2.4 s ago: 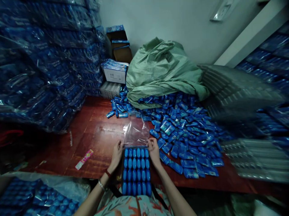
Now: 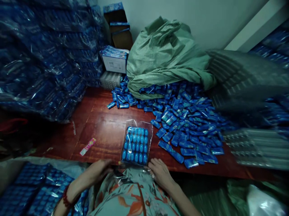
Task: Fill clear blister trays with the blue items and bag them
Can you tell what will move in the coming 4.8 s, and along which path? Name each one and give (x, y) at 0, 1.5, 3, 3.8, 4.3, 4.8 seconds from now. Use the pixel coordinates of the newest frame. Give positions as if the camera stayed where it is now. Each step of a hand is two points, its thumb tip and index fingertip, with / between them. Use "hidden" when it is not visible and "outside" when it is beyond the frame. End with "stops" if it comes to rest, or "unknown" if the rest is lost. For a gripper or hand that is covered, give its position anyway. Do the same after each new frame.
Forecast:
clear plastic bag: (136, 145) (135, 116) (127, 116) (132, 120) (133, 121) (123, 136)
display box filled with blue items: (136, 146) (111, 124) (90, 117) (113, 123) (116, 127) (60, 170)
left hand: (113, 172)/(117, 166) (124, 108)/(126, 108) (105, 94)/(109, 96) (122, 137)/(129, 138) (121, 139)/(124, 137) (96, 124)/(110, 128)
right hand: (149, 168)/(148, 169) (156, 100)/(160, 103) unknown

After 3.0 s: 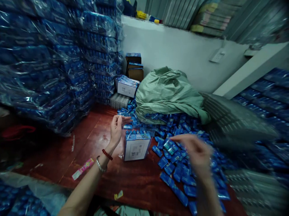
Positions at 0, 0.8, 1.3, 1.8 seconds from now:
clear plastic bag: (138, 139) (139, 143) (139, 145) (128, 160)
display box filled with blue items: (137, 145) (139, 146) (139, 147) (126, 160)
left hand: (122, 116)/(124, 118) (127, 161)/(134, 163) (126, 164)/(129, 161) (105, 143)/(116, 148)

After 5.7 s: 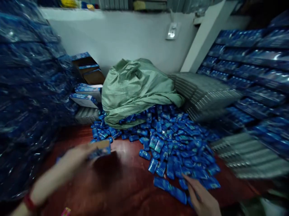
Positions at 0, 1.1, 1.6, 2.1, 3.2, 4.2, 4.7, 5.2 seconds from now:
empty blue cardboard display box: (93, 150) (97, 174) (94, 132) (90, 95) stops
stack of clear blister trays: hidden hidden hidden hidden (261, 156) (250, 154) (124, 186) (104, 195)
left hand: (108, 145)/(108, 137) (76, 190)/(76, 184) unknown
right hand: (189, 186)/(183, 176) (165, 180)/(159, 173) unknown

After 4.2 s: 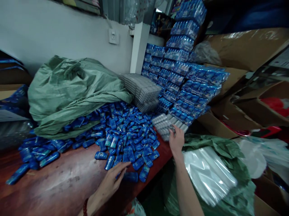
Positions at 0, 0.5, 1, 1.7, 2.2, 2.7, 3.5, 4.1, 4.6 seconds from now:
stack of clear blister trays: (164, 125) (65, 200) outside outside outside outside outside outside outside
clear blister tray: hidden hidden hidden hidden (17, 194) outside stops
left hand: (125, 170)/(130, 161) (61, 207)/(72, 193) (43, 209)/(51, 199) outside outside outside outside outside outside
right hand: (171, 129)/(172, 124) (79, 187)/(84, 183) outside outside (27, 202)/(29, 200) outside outside outside outside

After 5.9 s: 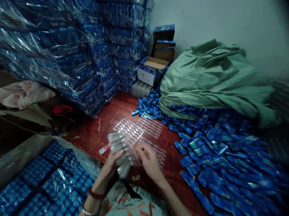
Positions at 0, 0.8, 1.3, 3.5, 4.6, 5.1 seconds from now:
stack of clear blister trays: (120, 154) (122, 154) (124, 155) (89, 133) hidden (180, 167)
clear blister tray: (154, 153) (154, 153) (154, 153) (162, 148) (157, 141) (157, 141)
clear blister tray: (131, 151) (142, 135) stops
clear blister tray: hidden hidden hidden (180, 157) (155, 172) (161, 173)
left hand: (122, 150)/(123, 146) (129, 150)/(125, 144) (130, 153)/(128, 145) (156, 155)/(159, 141) unknown
right hand: (139, 148)/(136, 153) (127, 164)/(127, 162) (128, 162)/(129, 164) (192, 178)/(190, 173) (166, 194)/(157, 189) (195, 199)/(190, 170)

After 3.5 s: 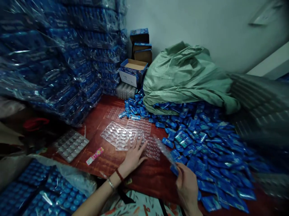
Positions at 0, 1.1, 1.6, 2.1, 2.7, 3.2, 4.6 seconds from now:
stack of clear blister trays: (71, 145) hidden (163, 163) outside outside stops
clear blister tray: (149, 147) (143, 141) stops
clear blister tray: (165, 153) (145, 173) (150, 173) (155, 173) (137, 161) (148, 166) (148, 166)
right hand: (178, 171)/(177, 166) (158, 191)/(149, 188) (178, 191)/(175, 163) outside (182, 178)/(182, 169) (192, 188)/(192, 178) (205, 170)/(200, 164)

